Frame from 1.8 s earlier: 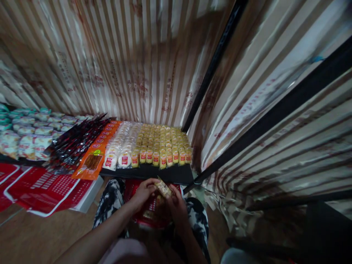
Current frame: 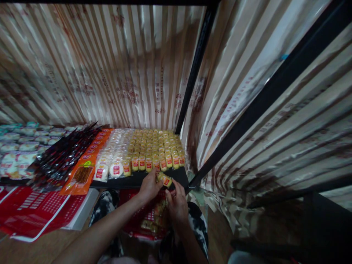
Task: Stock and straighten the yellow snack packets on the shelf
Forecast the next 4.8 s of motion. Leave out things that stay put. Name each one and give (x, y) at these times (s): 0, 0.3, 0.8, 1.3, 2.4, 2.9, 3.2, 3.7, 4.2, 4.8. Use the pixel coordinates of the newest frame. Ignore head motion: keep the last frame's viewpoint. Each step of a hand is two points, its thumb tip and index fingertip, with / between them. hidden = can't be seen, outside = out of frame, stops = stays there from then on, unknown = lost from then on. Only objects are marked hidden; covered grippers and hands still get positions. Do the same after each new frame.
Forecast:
yellow snack packet: (164, 180) (169, 169) (171, 165) (171, 163) (168, 165) stops
yellow snack packet: hidden hidden hidden hidden hidden hidden hidden (155, 204) (158, 195) (165, 183)
left hand: (161, 181)/(161, 172) (167, 170)/(171, 163) (168, 164)/(172, 158) (169, 174)/(174, 168) (157, 210)/(157, 207) unknown
right hand: (169, 190)/(173, 180) (171, 182)/(172, 173) (172, 178)/(171, 170) (171, 177)/(172, 168) (152, 211)/(152, 209) (149, 216)/(150, 208) (152, 217)/(151, 216) (159, 202)/(156, 204) (158, 199)/(157, 193) (162, 189)/(164, 180)

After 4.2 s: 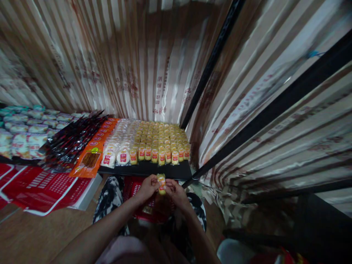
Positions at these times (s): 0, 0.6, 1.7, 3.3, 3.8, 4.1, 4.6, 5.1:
yellow snack packet: (162, 184) (170, 174) (170, 160) (163, 157) stops
yellow snack packet: hidden hidden hidden hidden hidden hidden (149, 196) (157, 192)
left hand: (162, 182)/(160, 183) (167, 175)/(166, 172) (166, 170)/(169, 162) (156, 195)/(156, 195) unknown
right hand: (164, 187)/(163, 182) (168, 178)/(170, 171) (171, 165)/(173, 161) (156, 200)/(153, 197) unknown

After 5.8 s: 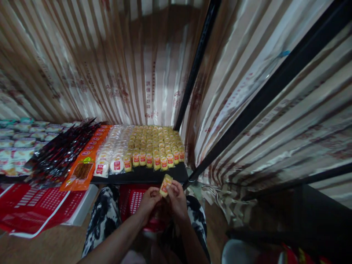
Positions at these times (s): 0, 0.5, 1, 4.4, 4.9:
yellow snack packet: (166, 186) (168, 175) (181, 158) stops
left hand: (162, 194)/(160, 191) (168, 170)/(169, 166) (180, 158)/(182, 154) (153, 195)/(153, 194) (156, 196)/(156, 193)
right hand: (168, 186)/(170, 182) (173, 176)/(173, 170) (179, 174)/(184, 165) unknown

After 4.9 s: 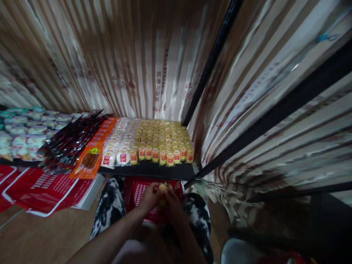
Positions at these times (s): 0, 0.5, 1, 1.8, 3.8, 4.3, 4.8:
yellow snack packet: (163, 188) (171, 178) (185, 157) stops
left hand: (160, 190)/(161, 187) (169, 176)/(171, 171) (185, 158)/(187, 154) (185, 161)/(189, 158) unknown

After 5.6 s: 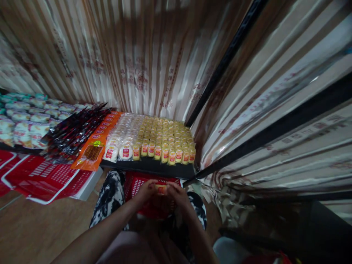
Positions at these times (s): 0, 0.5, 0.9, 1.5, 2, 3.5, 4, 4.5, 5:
yellow snack packet: (161, 189) (170, 181) (171, 176) (158, 157) stops
left hand: (160, 187)/(157, 183) (170, 184)/(164, 186) (171, 176)/(170, 170) (156, 157)/(155, 153) (155, 156)/(154, 152) unknown
right hand: (168, 186)/(166, 184) (173, 183)/(173, 180) (175, 177)/(174, 172) (161, 169)/(160, 162) (161, 169)/(159, 160) unknown

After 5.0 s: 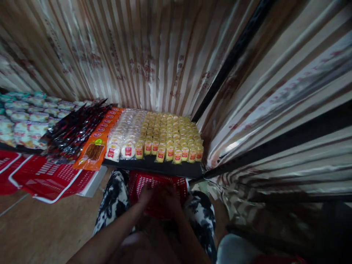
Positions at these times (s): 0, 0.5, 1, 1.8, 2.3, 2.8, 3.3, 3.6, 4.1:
yellow snack packet: hidden (163, 188) (168, 181) (169, 162) (169, 159) (169, 158) stops
left hand: (156, 184)/(155, 184) (158, 190)/(155, 189) (163, 187)/(161, 184) (164, 167)/(166, 162) (165, 167)/(166, 159) (166, 168)/(169, 161) (168, 167)/(173, 160) (167, 166)/(173, 160) (167, 167)/(174, 163)
right hand: (163, 188)/(163, 186) (167, 191)/(168, 182) (172, 184)/(172, 174) (173, 164)/(175, 159) (176, 168)/(176, 158) (175, 168)/(174, 159) (186, 155)/(201, 151) (182, 149)/(197, 145) (183, 149)/(196, 144)

